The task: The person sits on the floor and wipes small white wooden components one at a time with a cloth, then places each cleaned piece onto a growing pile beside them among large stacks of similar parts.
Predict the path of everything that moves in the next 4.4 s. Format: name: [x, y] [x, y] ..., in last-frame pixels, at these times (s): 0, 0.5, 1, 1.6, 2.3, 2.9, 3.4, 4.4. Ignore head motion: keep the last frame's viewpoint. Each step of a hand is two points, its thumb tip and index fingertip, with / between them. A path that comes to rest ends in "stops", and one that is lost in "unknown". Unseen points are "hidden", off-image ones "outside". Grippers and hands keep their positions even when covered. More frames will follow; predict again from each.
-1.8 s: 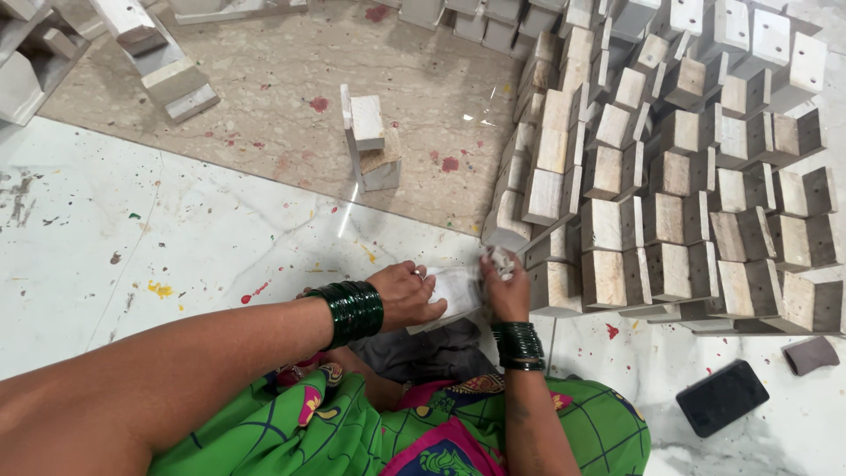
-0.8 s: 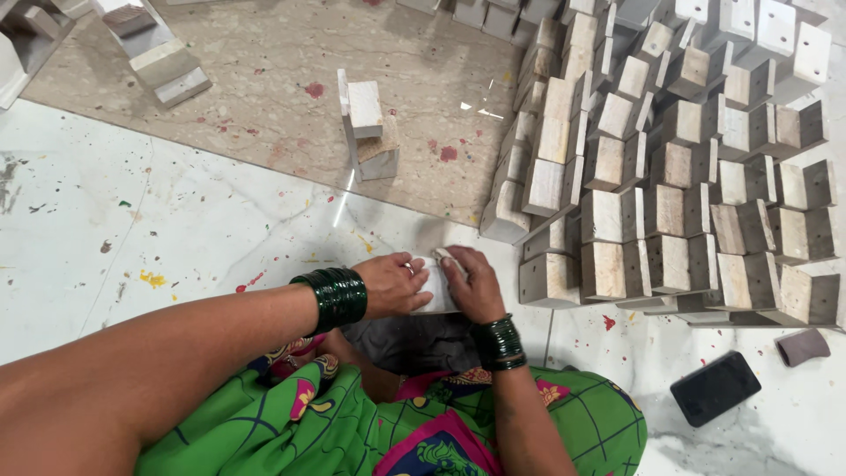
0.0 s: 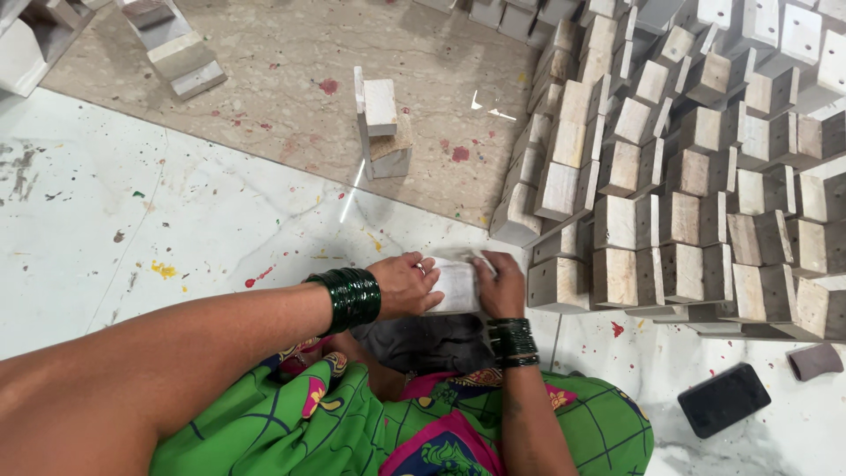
white wooden bracket: [447, 287] [448, 280] [423, 270] [431, 276] [425, 259] [409, 241] [396, 232] [409, 235]
off-white wiping cloth: [481, 262] [499, 256] [493, 252] [464, 272] [469, 284] [440, 293] [421, 294] [435, 241]
left hand: [418, 300]/[430, 289] [412, 287]/[437, 273] [378, 277]/[405, 249] [392, 289]/[419, 268] [383, 267]/[405, 221] [380, 221]/[394, 198] [386, 213]/[373, 190] [416, 242]/[383, 200]
right hand: [477, 258]/[482, 250] [495, 259]/[499, 250] [487, 254]/[493, 243] [470, 257]/[475, 251] [477, 256]/[478, 250] [439, 266]/[434, 253] [423, 278]/[433, 242] [435, 271]/[440, 233]

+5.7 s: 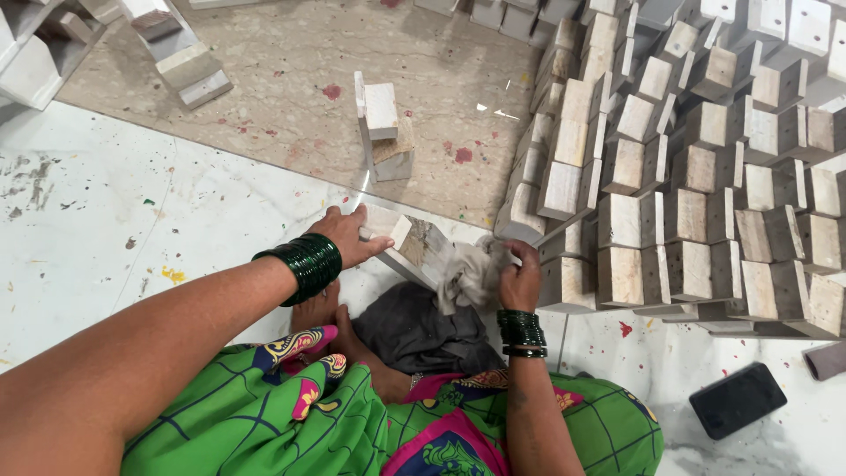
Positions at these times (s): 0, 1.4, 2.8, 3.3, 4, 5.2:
off-white wiping cloth: [472, 272] [472, 260] [454, 261] [430, 264] [439, 257] [464, 252]
right hand: [508, 264]/[503, 243] [469, 259]/[478, 248] [455, 263]/[467, 255] [433, 281]/[438, 269] [438, 278]/[447, 257] [467, 276]/[464, 246]

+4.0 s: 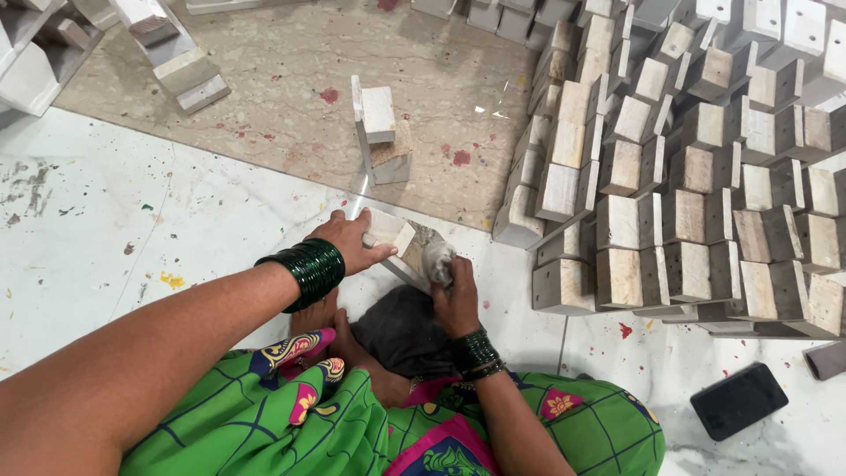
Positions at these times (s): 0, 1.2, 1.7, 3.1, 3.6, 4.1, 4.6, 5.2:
white wooden bracket: [402, 243] [414, 254] [414, 252] [429, 277] [432, 272] [416, 257] [426, 264] [423, 271]
off-white wiping cloth: [439, 260] [463, 255] [469, 267] [476, 261] [486, 259] [477, 254] [478, 269] [484, 268]
left hand: [392, 252]/[362, 212] [394, 262]/[372, 213] [369, 287]/[383, 218] [359, 274]/[424, 251] [366, 273]/[425, 237] [365, 291]/[392, 216] [357, 278]/[409, 226] [352, 286]/[385, 252]
right hand: [437, 281]/[447, 260] [467, 279]/[463, 249] [472, 273]/[470, 252] [488, 279]/[474, 259] [495, 277]/[483, 254] [484, 275]/[477, 250] [476, 274]/[477, 257] [487, 272]/[499, 249]

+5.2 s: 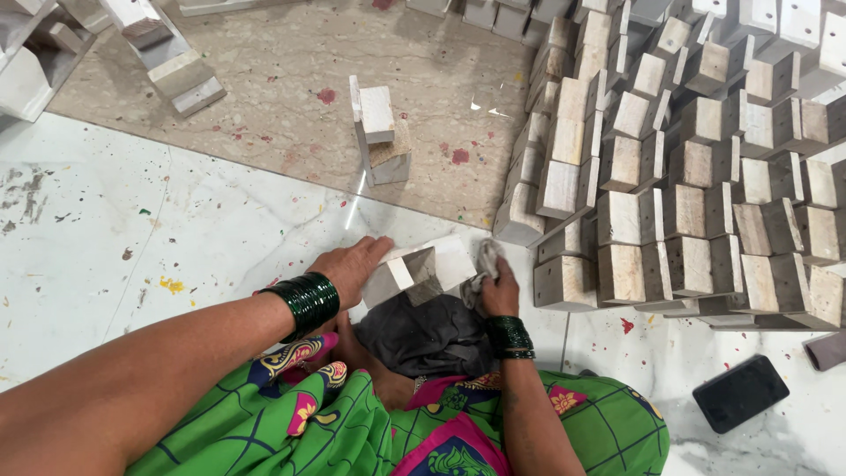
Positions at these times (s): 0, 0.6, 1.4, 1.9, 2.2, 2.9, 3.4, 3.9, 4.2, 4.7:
white wooden bracket: [423, 271] [426, 276] [429, 285] [425, 275] [427, 270] [437, 275] [441, 276] [426, 267] [428, 285] [440, 276]
off-white wiping cloth: [484, 266] [481, 264] [446, 259] [483, 253] [463, 257] [483, 255] [492, 263] [477, 263] [457, 269] [487, 269]
left hand: [352, 288]/[385, 252] [363, 280]/[383, 258] [414, 294]/[423, 279] [421, 283]/[413, 265] [422, 273]/[412, 255] [414, 284]/[434, 273] [414, 302]/[450, 264] [404, 302]/[424, 282] [404, 323]/[429, 319] [395, 323]/[415, 315]
right hand: [487, 270]/[498, 247] [482, 273]/[483, 251] [461, 289]/[450, 260] [486, 265]/[492, 242] [478, 282]/[477, 253] [486, 266]/[496, 255] [487, 265]/[491, 257] [475, 271]/[486, 254] [457, 281]/[461, 263] [481, 266]/[481, 256]

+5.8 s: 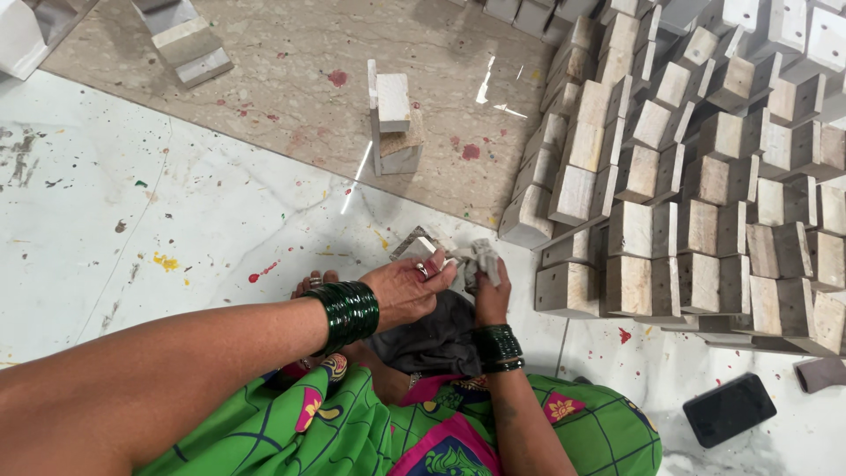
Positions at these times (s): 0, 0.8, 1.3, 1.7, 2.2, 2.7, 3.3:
white wooden bracket: [424, 257] [431, 254] [434, 259] [441, 260] [444, 259] stops
off-white wiping cloth: [482, 262] [477, 263] [480, 258] [484, 263] [502, 261] [500, 255] [506, 253]
left hand: [417, 301]/[425, 286] [419, 298]/[442, 289] [429, 312]/[487, 302] [442, 305]/[481, 278] [439, 307]/[464, 290] [439, 310]/[457, 300] [437, 306]/[455, 298]
right hand: [478, 269]/[482, 249] [480, 273]/[488, 247] [478, 274]/[484, 247] [477, 273]/[485, 252] [502, 267]/[512, 253] stops

